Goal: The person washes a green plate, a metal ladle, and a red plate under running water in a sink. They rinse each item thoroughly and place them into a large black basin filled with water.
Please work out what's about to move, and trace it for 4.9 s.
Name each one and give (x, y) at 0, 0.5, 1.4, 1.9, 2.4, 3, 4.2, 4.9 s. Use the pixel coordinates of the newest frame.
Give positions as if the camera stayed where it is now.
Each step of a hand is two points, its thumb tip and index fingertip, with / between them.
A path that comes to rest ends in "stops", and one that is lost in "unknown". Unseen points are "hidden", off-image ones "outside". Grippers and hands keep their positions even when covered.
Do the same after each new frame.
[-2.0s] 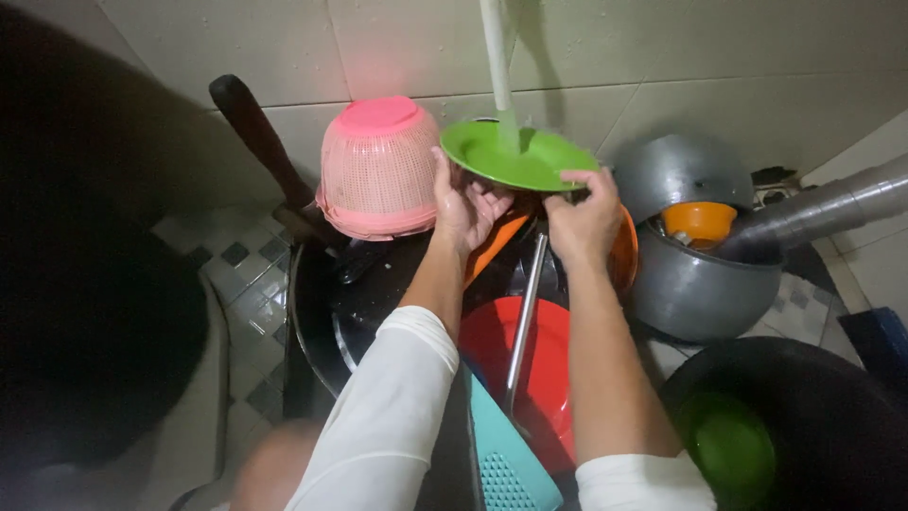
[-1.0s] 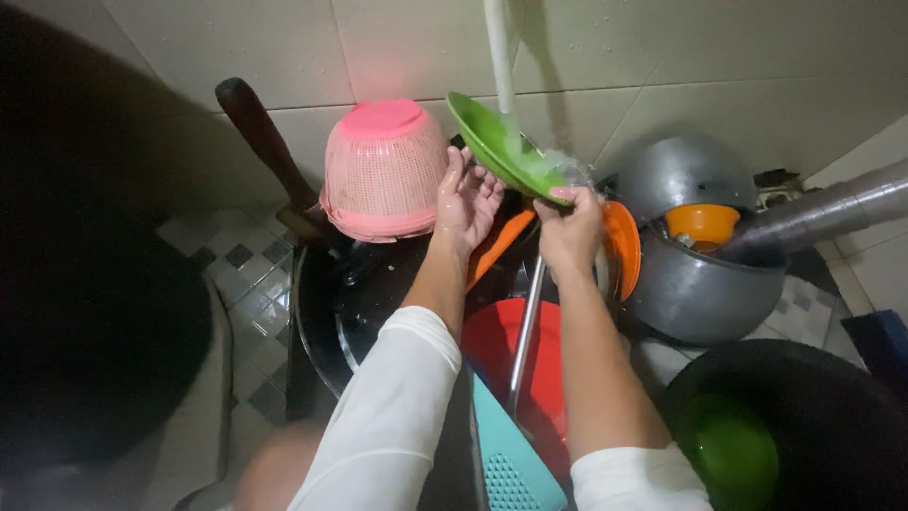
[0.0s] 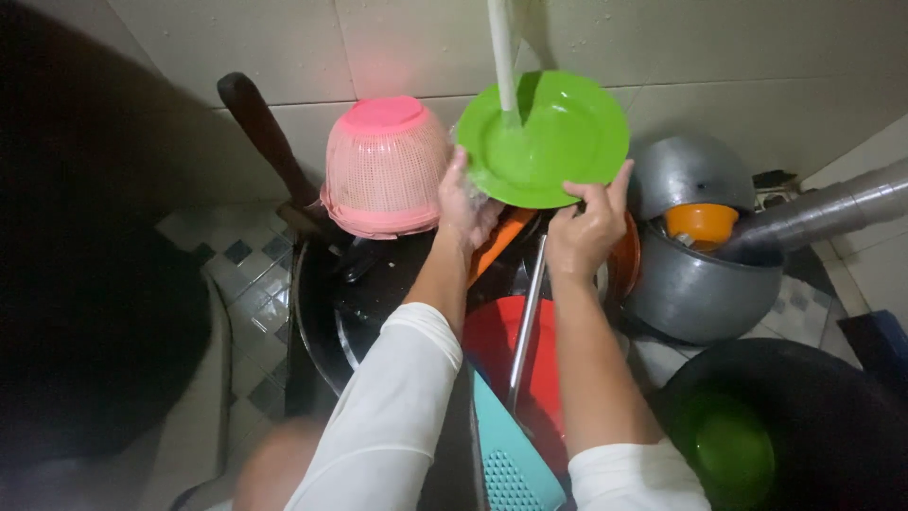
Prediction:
green plastic plate: (543, 139) (511, 153) (517, 147) (509, 148) (567, 135) (544, 142) (543, 149) (534, 151)
left hand: (459, 139)/(490, 132) (446, 144)/(475, 153) (444, 150)/(482, 153) (446, 142)/(487, 146) (489, 154)/(500, 147) (504, 188)/(491, 159) (497, 168)/(493, 159) (431, 143)/(489, 142)
right hand: (576, 204)/(567, 192) (546, 194)/(555, 185) (558, 203)/(567, 184) (549, 197)/(560, 188) (590, 193)/(574, 184) (560, 207)/(610, 166) (579, 161)/(608, 148) (597, 192)/(612, 175)

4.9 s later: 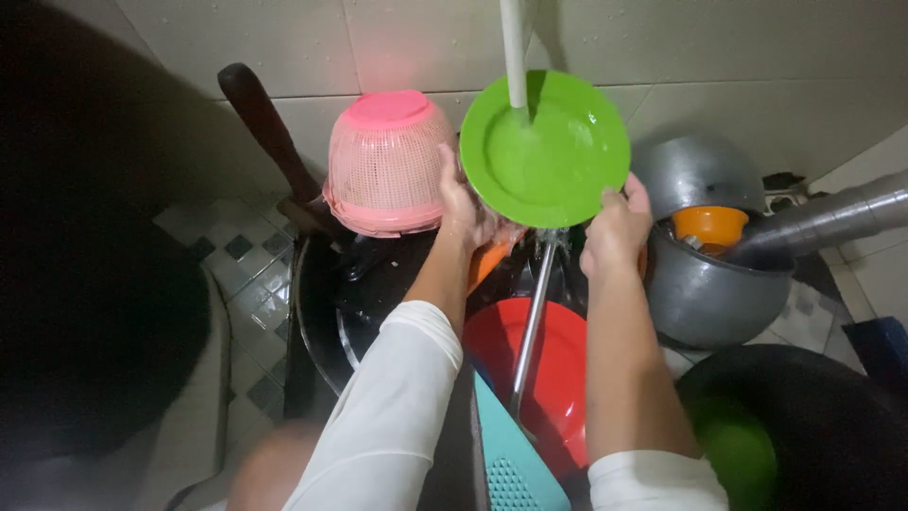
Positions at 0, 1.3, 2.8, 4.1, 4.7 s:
green plastic plate: (545, 149) (572, 131) (581, 125) (537, 115) (571, 128)
left hand: (440, 139)/(499, 139) (496, 157)/(509, 151) (532, 167)/(517, 167) (499, 140)/(481, 126) (520, 167)/(507, 169)
right hand: (609, 193)/(624, 175) (589, 180)/(649, 142) (638, 138)/(668, 111) (520, 168)/(536, 157) (599, 162)/(655, 114)

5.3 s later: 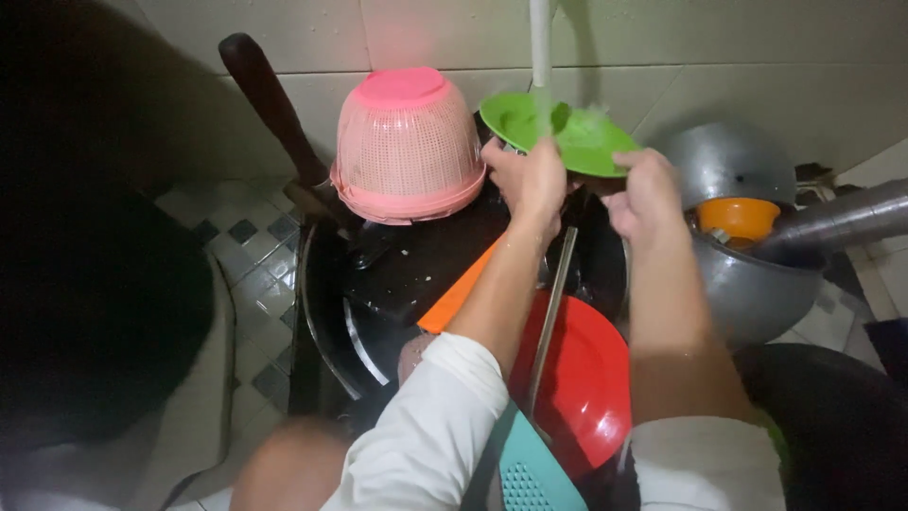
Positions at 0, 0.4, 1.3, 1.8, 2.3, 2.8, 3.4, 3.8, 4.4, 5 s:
green plastic plate: (563, 133) (517, 93) (609, 135) (546, 133) (572, 117) (610, 116) (623, 132) (668, 158) outside (756, 446)
left hand: (552, 143)/(504, 138) (527, 171)/(484, 116) (537, 146)/(532, 154) (521, 117)/(482, 96) (505, 163)/(503, 140) (550, 177)/(530, 156) (530, 177)/(520, 156) (526, 179)/(517, 161) (528, 177)/(521, 164) (532, 185)/(528, 166)
right hand: (611, 149)/(621, 144) (566, 172)/(566, 170) (660, 126)/(673, 127) (593, 161)/(599, 157) (632, 142)/(660, 136) (666, 84)/(675, 81) (681, 119)/(688, 128) (765, 158)/(778, 168) outside (748, 471)/(752, 469)

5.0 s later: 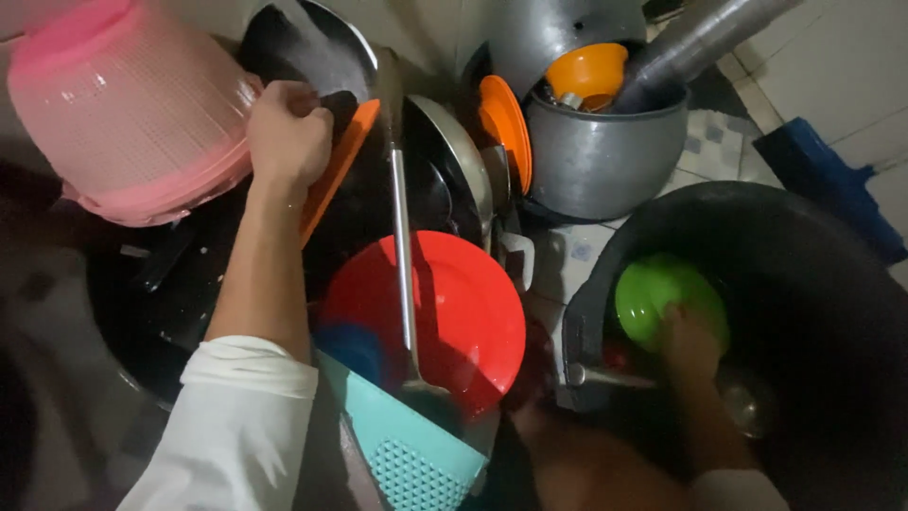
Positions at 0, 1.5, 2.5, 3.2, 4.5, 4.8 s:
metal ladle: (731, 402) (731, 402) (770, 383) (768, 358) stops
right hand: (667, 328)/(671, 324) (640, 345)/(642, 307) (762, 448)/(780, 424) (734, 402)/(756, 391) (506, 347)/(509, 318) (397, 324)/(416, 330)

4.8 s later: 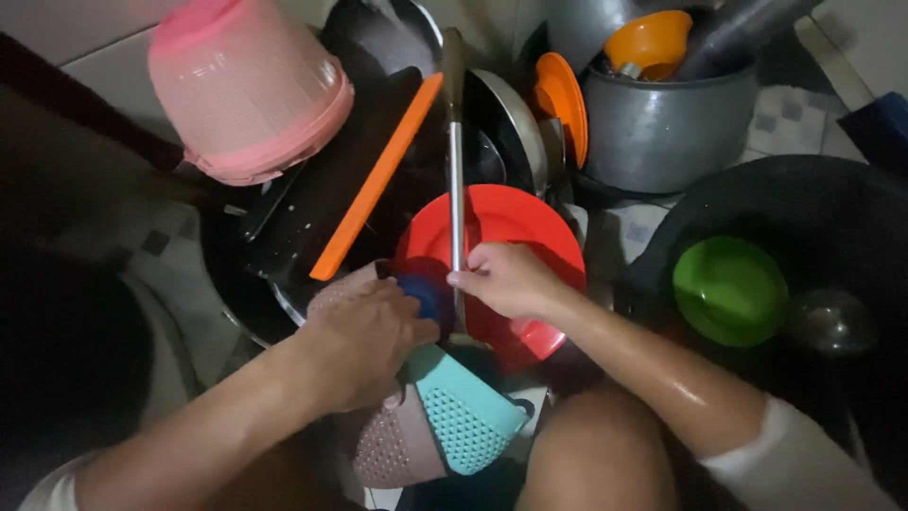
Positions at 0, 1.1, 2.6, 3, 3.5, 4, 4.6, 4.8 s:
long metal spatula with dark handle: (457, 210) outside (392, 1) outside outside outside outside outside
left hand: (404, 384)/(430, 349) (363, 54)/(368, 66) (208, 76)/(226, 70) (390, 80)/outside outside/(354, 8) (343, 17)/(320, 32) (381, 19)/(407, 33) (364, 6)/(400, 43)
right hand: (450, 277)/(468, 285) outside outside outside outside outside outside outside

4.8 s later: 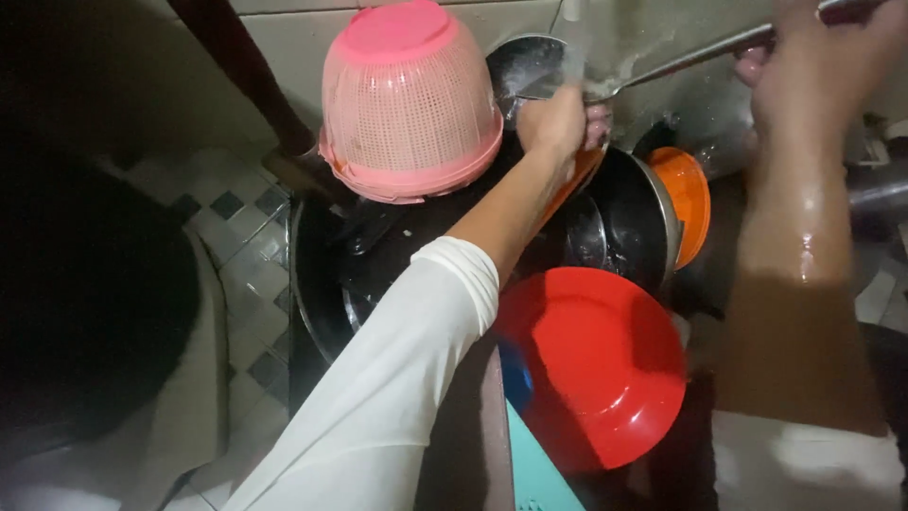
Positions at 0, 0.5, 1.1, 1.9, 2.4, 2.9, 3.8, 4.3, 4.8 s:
long metal spatula with dark handle: (717, 50) (707, 45) (699, 38) (752, 84) (715, 111) (657, 78) (593, 55) (676, 44) (712, 100)
left hand: (573, 64)/(575, 103) (616, 108)/(611, 89) (592, 93)/(593, 75) (571, 93)/(578, 81) (570, 103)/(587, 77) (604, 80)/(589, 79) (571, 86)/(571, 75) (579, 98)/(521, 38) (548, 97)/(560, 87)
right hand: outside outside outside outside/(899, 86) (907, 123)/(905, 121) (603, 82)/(607, 64) (562, 79)/(561, 80) (627, 53)/(615, 48) (680, 79)/(663, 92)

